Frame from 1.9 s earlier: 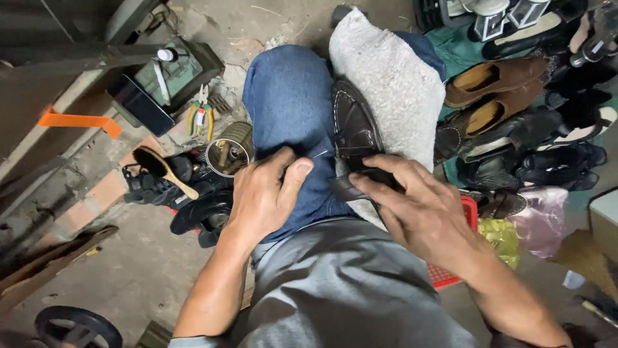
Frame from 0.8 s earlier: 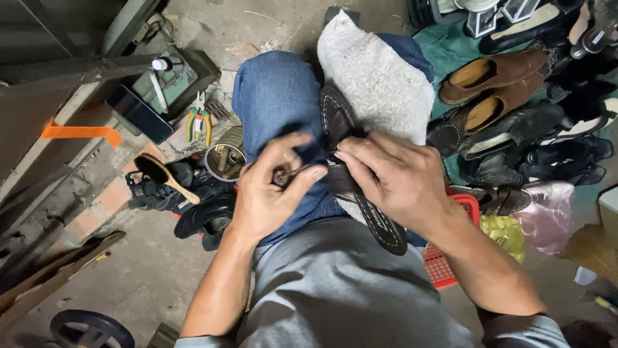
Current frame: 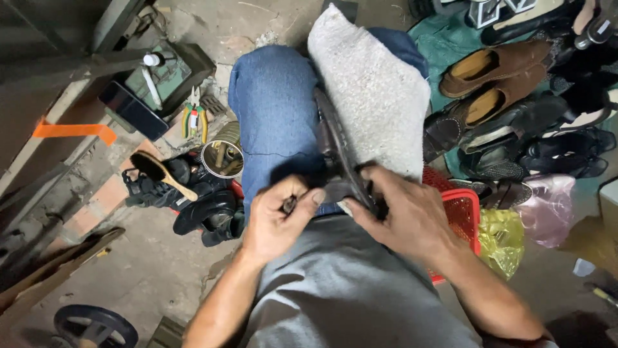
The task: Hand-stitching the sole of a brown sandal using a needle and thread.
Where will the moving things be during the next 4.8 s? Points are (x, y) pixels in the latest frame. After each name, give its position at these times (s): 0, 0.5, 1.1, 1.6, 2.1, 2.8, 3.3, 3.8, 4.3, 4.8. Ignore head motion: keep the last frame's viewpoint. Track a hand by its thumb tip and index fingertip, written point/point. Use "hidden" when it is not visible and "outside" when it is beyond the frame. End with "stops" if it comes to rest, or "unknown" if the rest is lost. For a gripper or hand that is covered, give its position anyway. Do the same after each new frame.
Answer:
dark brown Nike sandal: (348, 169) (348, 167) (349, 169) (348, 167) (348, 167) (361, 179) (367, 166) (378, 160) (385, 156) (386, 155)
wooden-handled stitching awl: (292, 203) (311, 175) (276, 184) (153, 187) (299, 169) (320, 192) (270, 167) (320, 197) (324, 172) (326, 166)
thin dark thread: (275, 155) hidden hidden (264, 163) (267, 153) (385, 189) (329, 174) (257, 155) stops
left hand: (317, 197)/(303, 211) (303, 169)/(311, 175) (294, 190)/(295, 184) (181, 177)/(175, 171) (294, 179)/(303, 154) (318, 195)/(336, 186) (275, 193)/(270, 162) (321, 217)/(342, 182) (318, 193)/(331, 145) (319, 191)/(334, 145)
right hand: (354, 204)/(366, 175) (356, 202)/(371, 179) (356, 204)/(371, 145) (418, 183)/(422, 194) (422, 202)/(419, 209) (397, 197)/(406, 215) (425, 228)/(415, 183) (438, 207)/(431, 161) (446, 196)/(434, 148) (445, 187)/(431, 142)

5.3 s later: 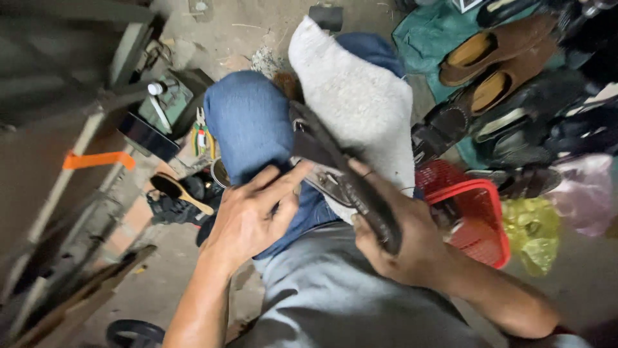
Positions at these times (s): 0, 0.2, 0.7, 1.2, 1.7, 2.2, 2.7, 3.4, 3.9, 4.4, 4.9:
dark brown Nike sandal: (343, 174) (327, 188) (335, 192) (284, 194) (294, 197) (292, 201) (295, 193) (313, 176) (344, 177) stops
wooden-handled stitching awl: (301, 180) (303, 182) (288, 193) (277, 194) (265, 195) (253, 195) (218, 212) (253, 202) (267, 196) (285, 199) (288, 199)
left hand: (289, 195)/(307, 164) (287, 188)/(303, 172) (310, 188)/(315, 184) (265, 180)/(245, 127) (282, 186)/(271, 130) (279, 184)/(255, 141) (255, 218)/(215, 196) (271, 199)/(265, 195) (293, 190)/(286, 184) (298, 185)/(301, 163) (301, 193)/(302, 201)
right hand: (361, 227)/(357, 163) (347, 254)/(350, 179) (351, 253)/(361, 178) (355, 152)/(364, 130) (350, 196)/(336, 188) (336, 186)/(322, 155) (334, 192)/(330, 195) (306, 267)/(325, 173) (372, 259)/(373, 214) (367, 248)/(374, 223) (368, 241)/(374, 223)

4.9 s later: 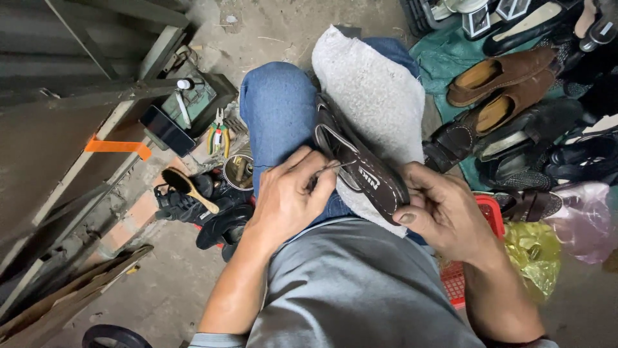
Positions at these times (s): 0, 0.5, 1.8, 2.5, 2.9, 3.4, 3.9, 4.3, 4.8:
dark brown Nike sandal: (362, 164) (361, 163) (362, 160) (363, 160) (366, 159) (338, 160) (321, 162) (335, 146) (339, 135)
wooden-handled stitching awl: (319, 174) (315, 173) (312, 165) (326, 151) (327, 152) (192, 254) (284, 177) (310, 173) (324, 178)
thin dark thread: hidden hidden (325, 149) (332, 136) (331, 132) (273, 185) hidden hidden hidden
left hand: (332, 168)/(331, 177) (326, 156)/(329, 160) (339, 160)/(332, 160) (328, 141)/(325, 139) (333, 146)/(333, 148) (221, 243)/(222, 230) (300, 175)/(280, 144) (318, 175)/(318, 155) (331, 179)/(332, 156)
right hand: (395, 216)/(397, 204) (394, 206)/(401, 202) (398, 198)/(403, 193) (392, 197)/(398, 185) (398, 192)/(400, 181) (450, 153)/(452, 165) (377, 225)/(353, 167) (345, 202)/(350, 172) (353, 210)/(356, 177)

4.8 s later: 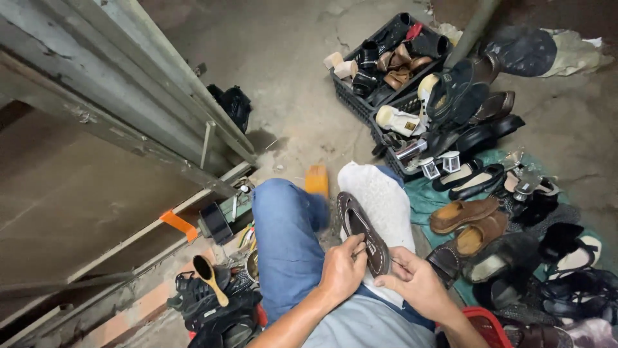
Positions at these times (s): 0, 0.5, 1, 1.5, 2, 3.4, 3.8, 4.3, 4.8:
dark brown Nike sandal: (364, 234) (366, 228) (389, 235) (371, 256) (382, 266) (383, 267) (361, 284) (337, 294) (334, 288)
wooden-handled stitching awl: (355, 255) (350, 255) (344, 256) (325, 294) (301, 277) (350, 278) (313, 296) (294, 306) (299, 299)
left hand: (362, 255)/(362, 239) (366, 254)/(366, 236) (385, 256)/(384, 235) (349, 268)/(358, 253) (327, 247)/(332, 233) (366, 249)/(377, 234) (343, 249)/(358, 236) stops
right hand: (378, 285)/(379, 259) (384, 267)/(388, 252) (422, 264)/(424, 240) (395, 259)/(397, 254) (409, 254)/(408, 253) (408, 254)/(407, 248) (378, 261)/(386, 241) (372, 299)/(379, 233) (375, 281)/(381, 230)

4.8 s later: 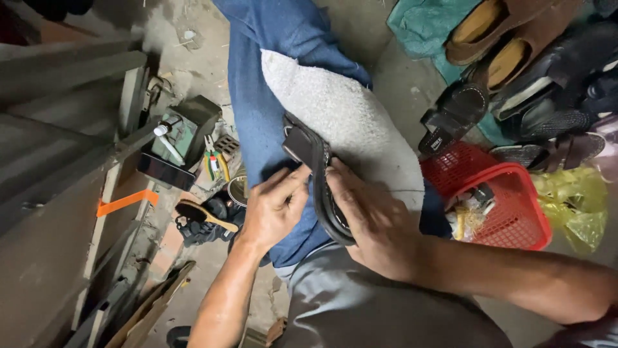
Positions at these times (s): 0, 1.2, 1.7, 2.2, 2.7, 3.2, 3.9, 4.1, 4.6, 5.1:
dark brown Nike sandal: (319, 179) (304, 132) (304, 132) (304, 132) (295, 182) (308, 195) (307, 205) (304, 207) (308, 190) (341, 159)
wooden-handled stitching awl: (288, 198) (268, 144) (268, 144) (268, 144) (269, 193) (278, 195) (279, 206) (276, 208) (258, 215) (312, 190)

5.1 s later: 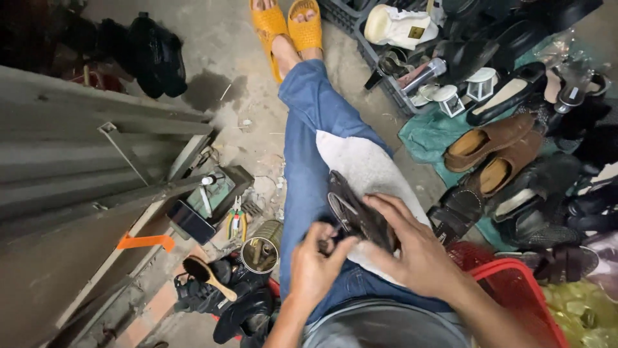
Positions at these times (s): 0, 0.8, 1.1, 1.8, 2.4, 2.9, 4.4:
dark brown Nike sandal: (359, 215) (357, 218) (355, 220) (355, 223) (366, 222) (379, 230) (393, 217)
wooden-handled stitching awl: (326, 244) (303, 233) (304, 247) (330, 248) (320, 245) (249, 296) (380, 251)
left hand: (351, 243)/(332, 237) (326, 225)/(324, 212) (334, 236)/(340, 235) (340, 238)/(346, 220) (340, 229)/(348, 225) (280, 274)/(281, 275) (375, 239)/(376, 215)
right hand: (368, 252)/(366, 201) (380, 234)/(384, 224) (380, 233)/(386, 234) (373, 238)/(382, 232) (388, 231)/(391, 231) (411, 247)/(398, 240) (436, 225)/(417, 209)

